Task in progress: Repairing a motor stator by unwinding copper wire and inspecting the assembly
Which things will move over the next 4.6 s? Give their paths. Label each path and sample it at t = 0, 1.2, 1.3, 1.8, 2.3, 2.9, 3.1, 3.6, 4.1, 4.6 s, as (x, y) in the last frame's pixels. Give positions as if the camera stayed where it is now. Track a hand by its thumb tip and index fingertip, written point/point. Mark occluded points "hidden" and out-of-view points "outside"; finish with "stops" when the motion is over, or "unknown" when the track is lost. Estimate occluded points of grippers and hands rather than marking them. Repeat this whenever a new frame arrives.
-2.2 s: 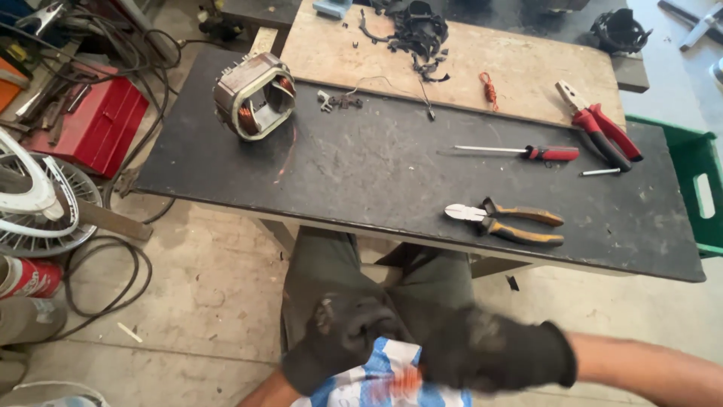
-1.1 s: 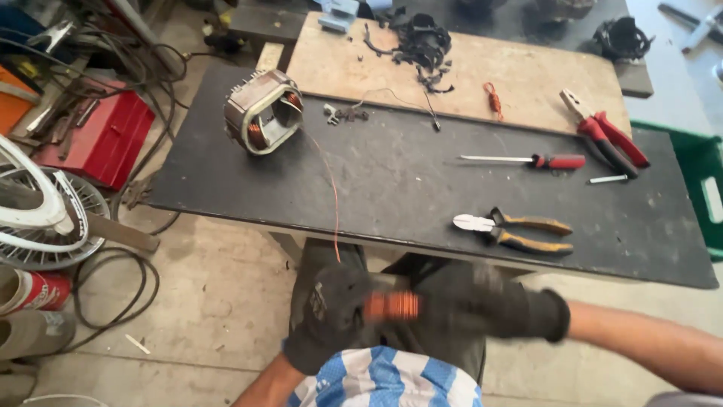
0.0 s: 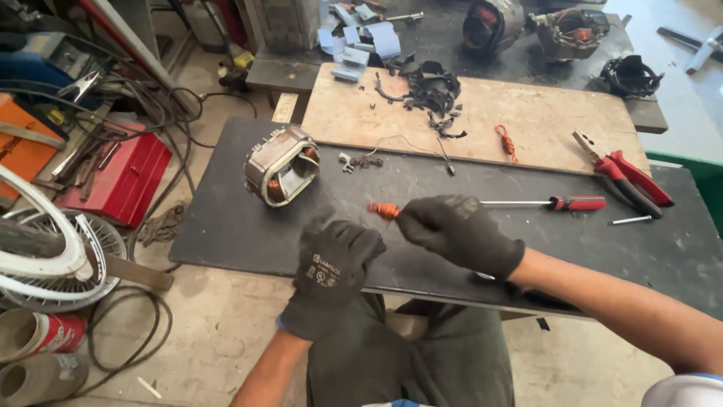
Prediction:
motor stator with copper windings: (282, 165) (282, 165) (282, 165) (296, 163) (310, 181) (325, 188) (333, 183) (321, 210) (319, 207) (323, 204)
hand-wound copper wire bundle: (385, 210) (362, 254) (359, 258) hidden hidden hidden (442, 348) (451, 283) (437, 253) (371, 298)
left hand: (372, 253)/(375, 241) (337, 268)/(340, 262) (318, 237)/(308, 229) (328, 141)/(283, 139) (337, 159)/(306, 148) (358, 166)/(318, 155) (367, 171)/(322, 165) (353, 185)/(336, 163) (345, 170)/(323, 157) (335, 180)/(311, 169)
right hand: (399, 228)/(411, 235) (366, 282)/(338, 252) (368, 274)/(343, 259) (385, 232)/(398, 278) (400, 295)/(420, 329) (420, 316)/(440, 356) (419, 324)/(437, 354) (428, 274)/(432, 260) (404, 248)/(407, 240) (333, 297)/(330, 285)

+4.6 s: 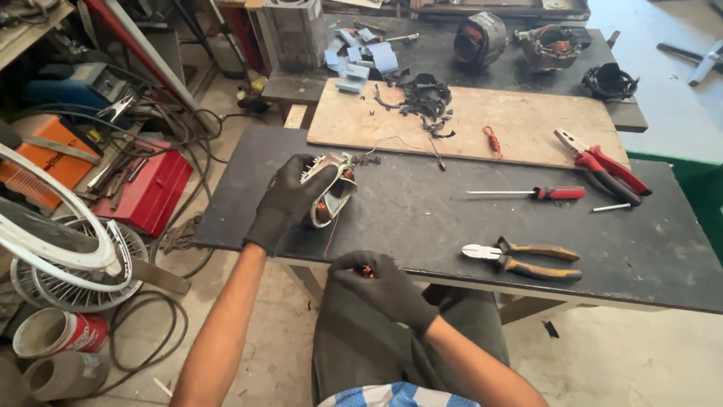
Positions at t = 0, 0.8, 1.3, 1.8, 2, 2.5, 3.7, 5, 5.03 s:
hand-wound copper wire bundle: (367, 271) (352, 260) (386, 243) (410, 257) (427, 297) (372, 231) (461, 295) (375, 230) (376, 230)
left hand: (335, 168)/(316, 163) (323, 155)/(299, 166) (298, 176)/(298, 172) (332, 181)/(308, 155) (351, 192)/(324, 159) (333, 180)/(293, 154) (347, 203)/(323, 176) (326, 191)/(296, 155) (319, 187)/(297, 154)
right hand: (333, 268)/(331, 260) (324, 259)/(314, 254) (373, 237)/(370, 228) (393, 245)/(383, 237) (409, 279)/(397, 272) (363, 226)/(359, 220) (444, 285)/(435, 274) (359, 222)/(354, 216) (358, 222)/(354, 216)

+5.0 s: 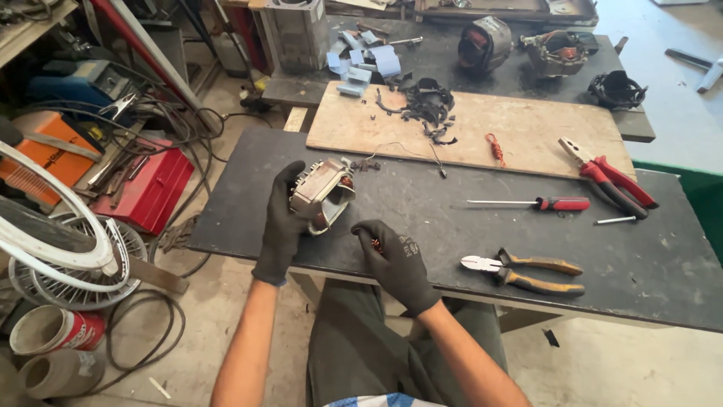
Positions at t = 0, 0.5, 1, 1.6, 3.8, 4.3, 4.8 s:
hand-wound copper wire bundle: (375, 242) (370, 248) (368, 247) (456, 263) hidden (457, 402) outside
left hand: (318, 196)/(297, 162) (301, 173)/(306, 167) (306, 168)/(305, 164) (326, 203)/(303, 176) (331, 215)/(315, 172) (320, 215)/(295, 148) (315, 218)/(308, 170)
right hand: (357, 233)/(353, 226) (355, 239)/(350, 230) (355, 243)/(349, 232) (441, 242)/(429, 236) unknown

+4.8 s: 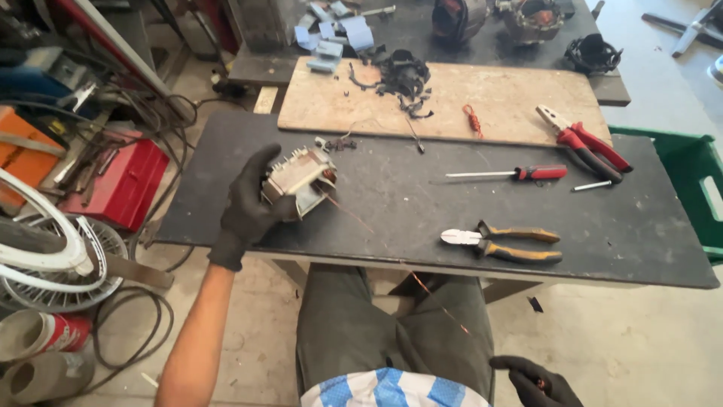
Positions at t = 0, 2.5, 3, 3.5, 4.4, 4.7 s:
hand-wound copper wire bundle: (541, 384) hidden hidden (459, 394) (442, 381) (440, 362)
left hand: (287, 195)/(276, 146) (310, 209)/(250, 183) (319, 210)/(260, 175) (354, 243)/(353, 224) (430, 388)/(428, 344) (417, 380)/(423, 362)

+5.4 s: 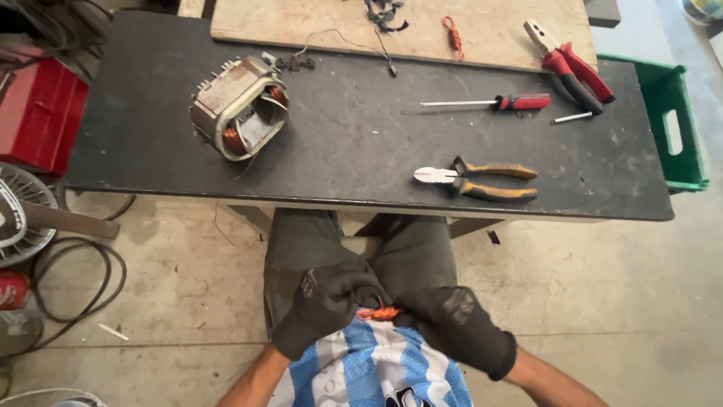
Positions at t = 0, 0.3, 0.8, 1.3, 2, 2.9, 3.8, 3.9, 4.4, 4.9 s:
motor stator with copper windings: (239, 107) (239, 107) (239, 107) (239, 107) (239, 107) (239, 107) (239, 107) (239, 107) (239, 107) (261, 87)
hand-wound copper wire bundle: (380, 313) (376, 281) (366, 305) (371, 278) (370, 257) (358, 277) (342, 238) (337, 234) (367, 226) hidden
left hand: (377, 285)/(382, 295) (360, 301)/(378, 293) (356, 307)/(377, 289) (341, 311)/(358, 310) (362, 288)/(369, 276) (362, 243)/(351, 237) (346, 245)/(335, 212) (338, 243)/(337, 215) (294, 241)/(308, 222) (292, 77)/(246, 55)
right hand: (404, 316)/(395, 309) (401, 285)/(397, 273) (403, 294)/(390, 281) (406, 282)/(405, 280) (411, 264)/(393, 250) (403, 264)/(375, 254) (363, 235)/(351, 225) (386, 243)/(353, 222) (341, 230)/(333, 208) (364, 233)/(378, 267)

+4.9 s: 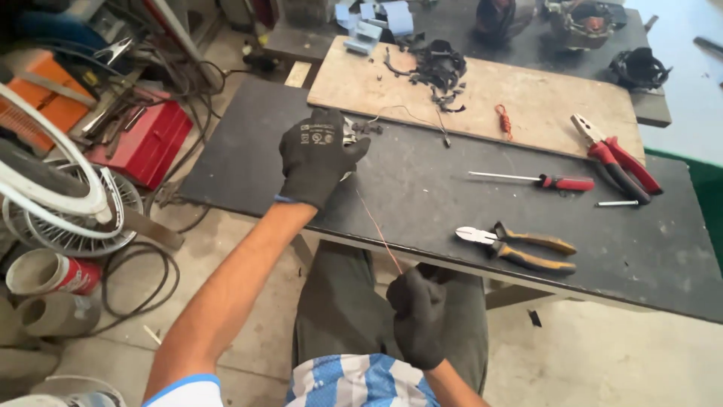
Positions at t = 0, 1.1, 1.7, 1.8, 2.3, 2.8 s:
motor stator with copper windings: (339, 145) (333, 157) (325, 161) (325, 162) (326, 157) (331, 157)
hand-wound copper wire bundle: hidden (436, 251) (389, 241) (387, 240) (415, 288) (428, 313)
left hand: (365, 140)/(332, 121) (341, 153)/(329, 119) (288, 125)/(331, 133) (284, 127)/(322, 130) (295, 157)/(282, 115) (332, 165)/(317, 130)
right hand: (407, 276)/(415, 309) (422, 247)/(422, 233) (380, 239)/(367, 222) (375, 234)/(367, 219) (399, 276)/(389, 257) (413, 300)/(404, 278)

